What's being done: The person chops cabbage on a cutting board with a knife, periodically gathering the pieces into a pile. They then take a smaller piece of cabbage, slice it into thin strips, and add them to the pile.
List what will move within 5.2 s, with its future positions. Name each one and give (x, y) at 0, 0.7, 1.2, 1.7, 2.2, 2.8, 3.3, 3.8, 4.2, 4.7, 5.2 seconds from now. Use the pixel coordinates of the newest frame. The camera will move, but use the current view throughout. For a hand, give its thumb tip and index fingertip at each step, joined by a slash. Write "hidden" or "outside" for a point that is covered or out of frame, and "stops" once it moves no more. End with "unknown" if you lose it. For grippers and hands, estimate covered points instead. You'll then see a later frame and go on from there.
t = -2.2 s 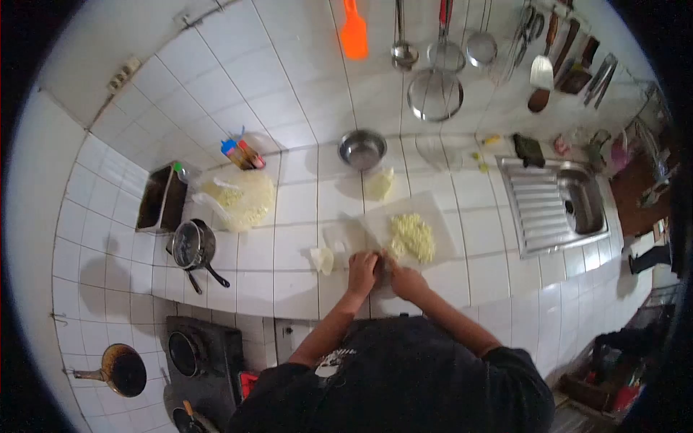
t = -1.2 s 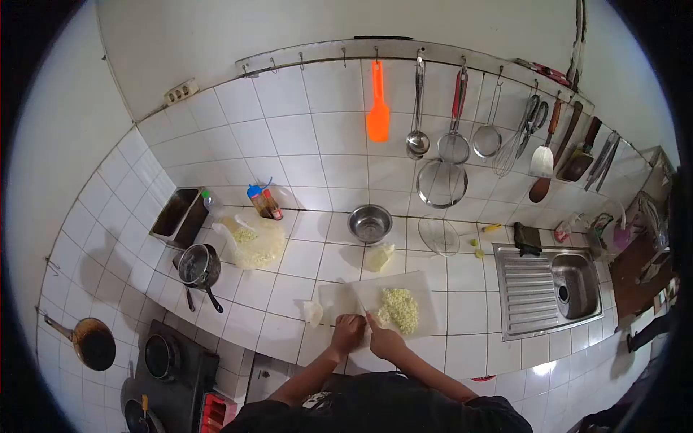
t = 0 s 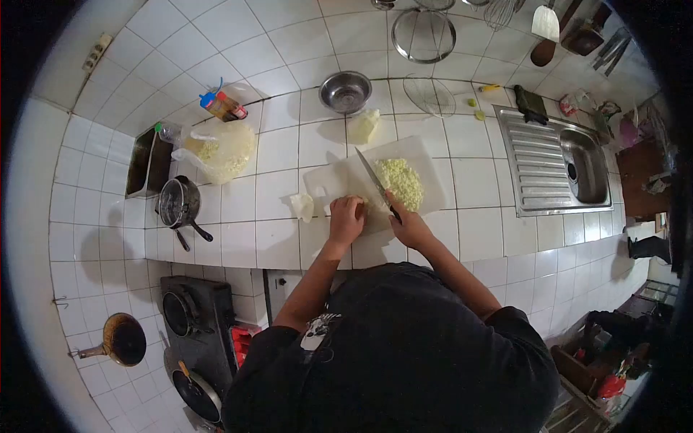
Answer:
black-handled kitchen knife: (377, 183) (382, 184) (369, 188) (364, 184) (357, 179) (361, 179) (357, 182) (370, 175) (365, 186) (360, 185) (357, 182)
right hand: (392, 214)/(390, 184) (399, 216)/(393, 188) (386, 221)/(380, 191) (380, 216)/(374, 184) (376, 216)/(371, 187) (377, 215)/(372, 184) (374, 214)/(370, 183) (385, 211)/(382, 182) (381, 217)/(377, 187) (379, 216)/(373, 187) (375, 217)/(368, 185)

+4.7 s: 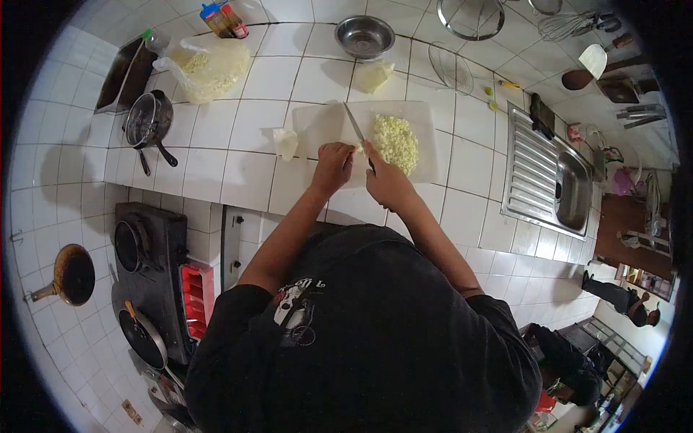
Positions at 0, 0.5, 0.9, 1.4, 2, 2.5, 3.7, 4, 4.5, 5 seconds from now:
black-handled kitchen knife: (358, 134) (354, 130) (354, 129) (351, 129) (348, 128) (354, 137) (341, 149) (380, 137) (375, 140) (377, 128)
pale cabbage leaf chunk: (285, 143) (285, 143) (285, 143) (285, 143) (285, 143) (285, 143) (285, 143) (287, 146) (284, 141) (348, 160)
left hand: (351, 153)/(354, 147) (349, 152)/(351, 145) (349, 152)/(350, 147) (348, 154)/(349, 149) (346, 157)/(346, 149) (350, 151)/(349, 147) (329, 147)/(329, 145) (304, 148)/(297, 136) (302, 143)/(280, 121) (335, 149)/(356, 157)
right hand: (370, 172)/(371, 140) (364, 172)/(365, 137) (362, 169)/(364, 135) (358, 170)/(362, 136) (358, 172)/(361, 136) (373, 171)/(370, 139) (360, 184)/(357, 153) (387, 178)/(389, 149) (383, 176)/(383, 148) (367, 167)/(376, 150)

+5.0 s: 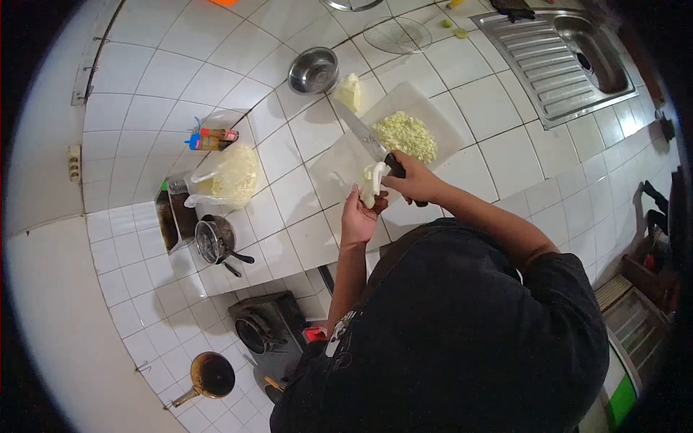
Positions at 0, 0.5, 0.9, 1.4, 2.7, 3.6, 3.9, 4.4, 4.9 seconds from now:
black-handled kitchen knife: (371, 143) (369, 142) (366, 153) (364, 155) (363, 150) (379, 156) (387, 149) (368, 157) (362, 152)
pale cabbage leaf chunk: (372, 182) (375, 188) (374, 196) (371, 199) (355, 201) (308, 204) stops
small stack of cabbage leaves: hidden hidden hidden hidden (371, 197) (367, 177) (374, 180) (378, 175) (379, 172)
left hand: (353, 183)/(375, 177) (370, 193)/(361, 178) (370, 196)/(362, 185) (352, 192)/(356, 185) (347, 188)/(359, 197) (369, 174)/(356, 163) (382, 185)/(365, 170) (377, 177)/(374, 167) (376, 180)/(374, 170)
right hand: (385, 181)/(386, 159) (381, 186)/(383, 159) (384, 190)/(383, 161) (385, 189)/(382, 162) (382, 187)/(383, 163) (397, 180)/(399, 170) (404, 175)/(407, 167) (396, 181)/(383, 159) (389, 174)/(376, 149)

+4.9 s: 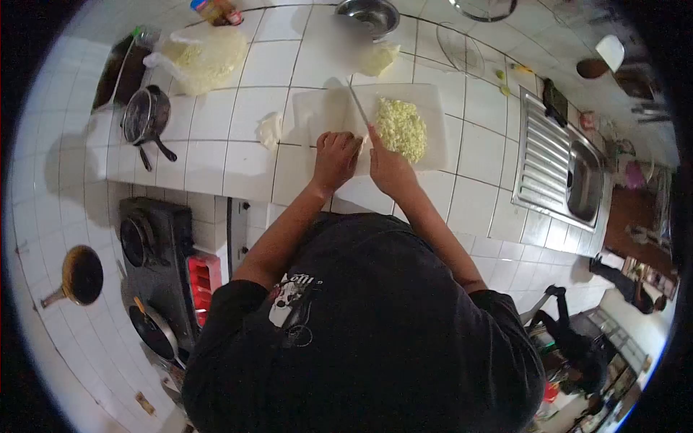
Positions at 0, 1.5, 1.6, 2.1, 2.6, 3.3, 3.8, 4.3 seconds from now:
black-handled kitchen knife: (364, 116) (358, 115) (356, 114) (354, 114) (354, 116) (351, 115) (350, 114) (367, 115)
right hand: (375, 151)/(377, 122) (365, 154)/(367, 123) (363, 155)/(365, 125) (363, 152)/(363, 119) (365, 155)/(363, 121) (362, 155)/(362, 116) (364, 157)/(363, 117) (384, 161)/(382, 128)

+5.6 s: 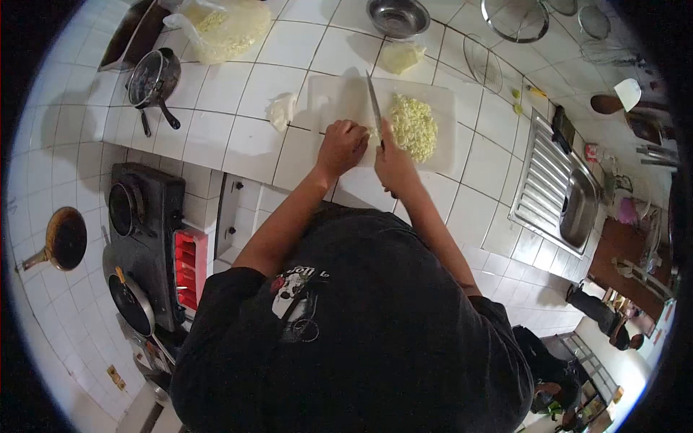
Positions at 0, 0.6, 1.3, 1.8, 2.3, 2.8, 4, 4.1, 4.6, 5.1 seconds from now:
black-handled kitchen knife: (376, 108) (371, 108) (368, 113) (368, 114) (367, 107) (364, 104) (359, 101) stops
left hand: (364, 137)/(365, 128) (363, 136)/(364, 126) (359, 136)/(360, 130) (359, 136)/(358, 130) (358, 136)/(359, 127) (357, 135)/(360, 127) (353, 129)/(354, 125) stops
right hand: (379, 148)/(388, 119) (378, 146)/(385, 113) (374, 150)/(383, 118) (374, 152)/(382, 118) (376, 145)/(380, 111) (368, 148)/(377, 114) (363, 141)/(371, 108) (367, 141)/(373, 107) (363, 145)/(373, 110) (359, 141)/(372, 107)

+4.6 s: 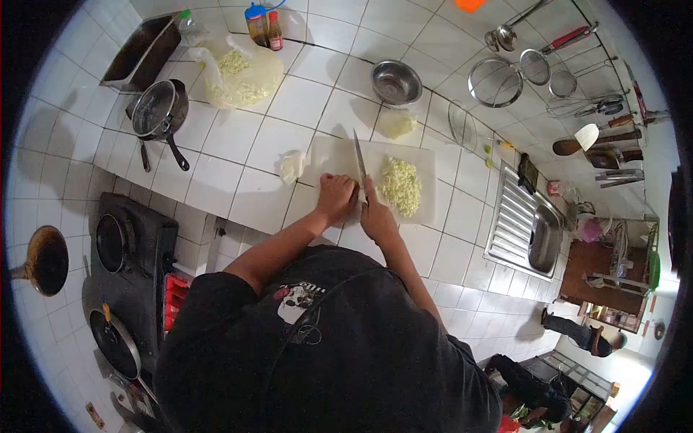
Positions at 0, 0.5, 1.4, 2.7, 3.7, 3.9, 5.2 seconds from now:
black-handled kitchen knife: (362, 165) (360, 162) (368, 171) (369, 185) (380, 174) (377, 171) (391, 181)
left hand: (354, 187)/(355, 186) (353, 185)/(351, 183) (354, 182)/(357, 180) (332, 172)/(325, 176) (377, 211)/(385, 200) (387, 213)/(396, 198) (403, 193)/(399, 188)
right hand: (364, 203)/(374, 172) (359, 199)/(372, 169) (366, 208)/(376, 183) (369, 218)/(376, 200) (388, 210)/(412, 183) (389, 213)/(410, 181) (394, 222)/(431, 192)

